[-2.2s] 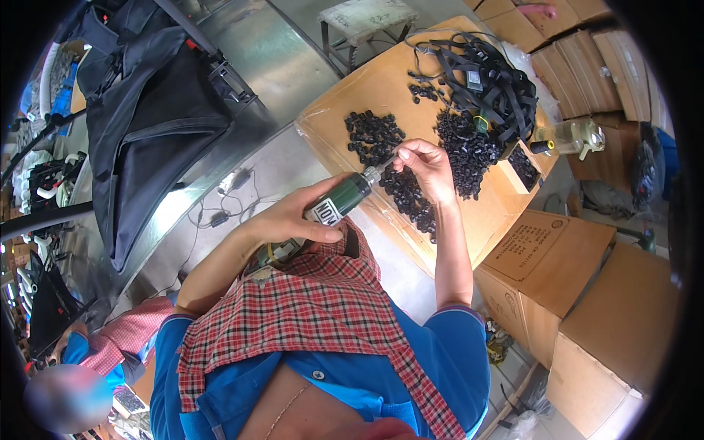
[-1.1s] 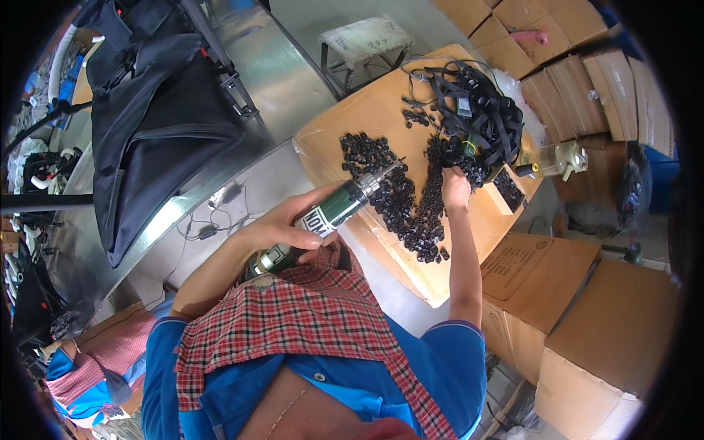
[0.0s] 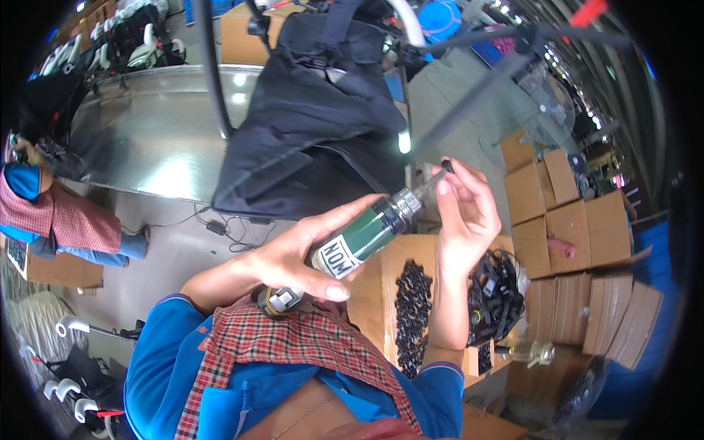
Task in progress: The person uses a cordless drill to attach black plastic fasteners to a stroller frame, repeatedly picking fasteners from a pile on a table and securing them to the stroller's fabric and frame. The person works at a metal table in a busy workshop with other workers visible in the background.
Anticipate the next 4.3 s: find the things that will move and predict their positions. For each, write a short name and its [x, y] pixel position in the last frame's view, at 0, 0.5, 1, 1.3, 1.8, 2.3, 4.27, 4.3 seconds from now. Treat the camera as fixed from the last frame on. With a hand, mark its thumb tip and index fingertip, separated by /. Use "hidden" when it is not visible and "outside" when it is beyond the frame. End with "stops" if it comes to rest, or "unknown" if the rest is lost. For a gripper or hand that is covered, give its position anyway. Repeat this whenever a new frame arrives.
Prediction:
green electric drill: [357, 240] [159, 156] [134, 126] [140, 115] [146, 109] [169, 73] [187, 92] [190, 103]
black stroller with white handles: [317, 126] [318, 114] [340, 120] [290, 75] [190, 33] [199, 37] [247, 47] [238, 45]
small black plastic fastener: [447, 166] [239, 66] [182, 34] [183, 28] [184, 26] outside hidden hidden
left hand: [345, 298]/[381, 199] [118, 220]/[198, 120] [102, 169]/[166, 94] [107, 157]/[168, 88] [116, 143]/[175, 81] [147, 109]/[196, 42] [172, 95]/[212, 61] [177, 105]/[210, 77]
right hand: [441, 183]/[450, 164] [322, 142]/[332, 118] [396, 134]/[419, 125] [404, 13]/[412, 11] outside outside outside [357, 2]/outside

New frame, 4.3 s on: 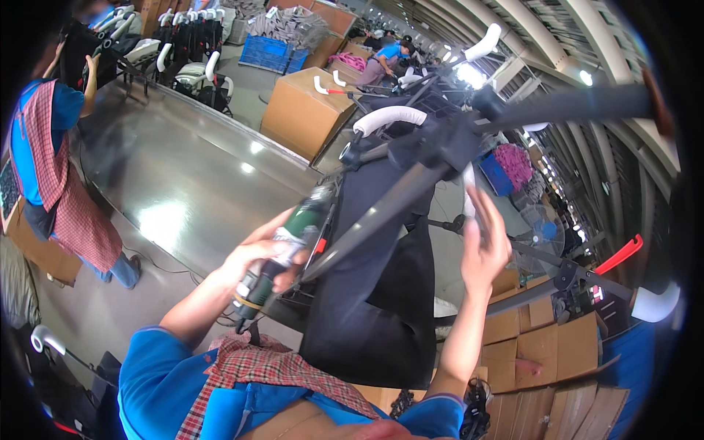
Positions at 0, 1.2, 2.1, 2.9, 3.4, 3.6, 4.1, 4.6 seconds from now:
green electric drill: [289, 243] [212, 316] [252, 309] [258, 307] [264, 333] [282, 347] [364, 406] [400, 434]
black stroller with white handles: [380, 231] [161, 125] [112, 100] stops
black stroller with white handles: [424, 101] [424, 101] [420, 134] [411, 189] [401, 261] [393, 272] stops
left hand: [283, 249]/[310, 214] [219, 309]/[221, 306] [255, 305]/[255, 307] [267, 295]/[269, 302] [275, 333]/[280, 326] [294, 351]/[296, 338] [372, 415]/[370, 396] outside/[403, 424]
right hand: [478, 221]/[487, 197] [230, 192]/[229, 192] [404, 175]/[410, 181] [363, 251]/[365, 254] [350, 322]/[356, 320] [374, 364]/[385, 359] outside outside

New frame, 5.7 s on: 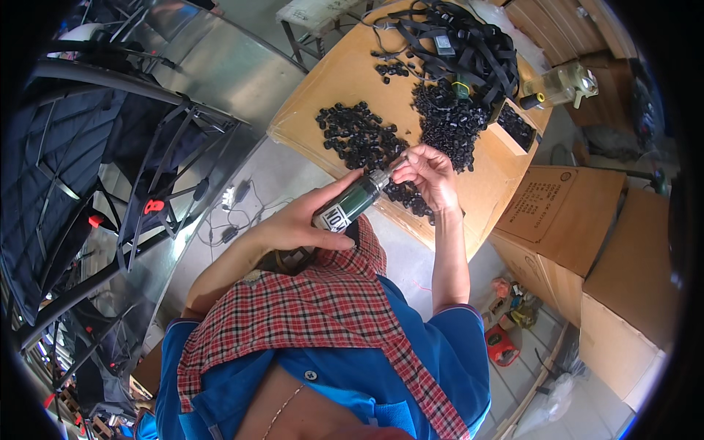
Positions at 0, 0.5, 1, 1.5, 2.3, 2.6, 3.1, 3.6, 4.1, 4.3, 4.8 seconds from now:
green electric drill: [344, 208] [337, 204] [307, 200] [173, 238] [130, 303] [130, 295] [131, 295] [130, 292] [119, 270] [117, 253] [116, 242]
black stroller with white handles: [99, 170] [99, 170] [99, 170] [99, 170] [109, 125] [108, 121] [107, 129] [114, 117] [115, 111] [110, 114] [109, 116]
small black plastic fastener: hidden hidden [471, 156] [191, 112] [85, 252] [84, 244] [83, 245] [83, 244] [75, 239] [76, 232] [88, 209]
left hand: [350, 247]/[359, 172] [339, 245]/[353, 168] [303, 243]/[322, 161] [185, 283]/[172, 190] [139, 335]/[118, 267] [139, 323]/[117, 261] [138, 322]/[117, 259] [136, 320]/[120, 257] [118, 280]/[107, 247] [114, 254]/[108, 241] [116, 236]/[106, 233]
right hand: [414, 155]/[404, 152] [457, 151]/[454, 148] [469, 155]/[473, 149] [199, 121]/[190, 105] [93, 211]/[90, 200] [99, 197]/[87, 180] [94, 212]/[106, 188] [95, 198]/[112, 190] [99, 199]/[108, 188] [98, 200]/[99, 193] [92, 196]/[98, 194]

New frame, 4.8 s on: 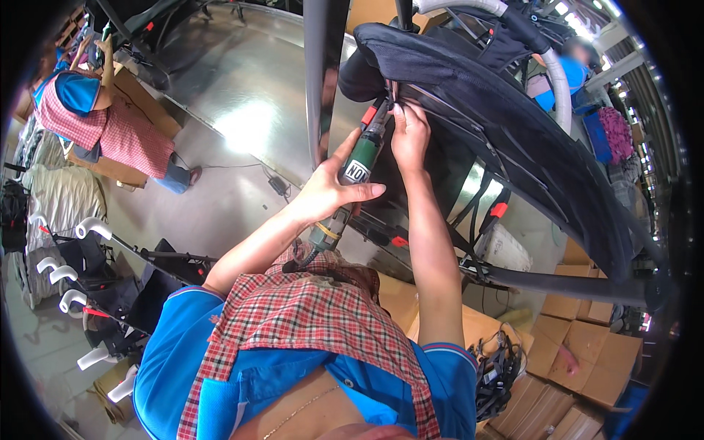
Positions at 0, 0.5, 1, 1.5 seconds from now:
green electric drill: [359, 167] [363, 166] [368, 165] [380, 145]
black stroller with white handles: [479, 148] [479, 147] [480, 146] [495, 145]
left hand: [381, 191]/[359, 133] [380, 194]/[363, 131] [378, 189]/[365, 128] [390, 171]/[382, 116]
right hand: [397, 105]/[393, 107] [399, 106]/[393, 111] [402, 104]/[397, 115] [417, 101]/[412, 107]

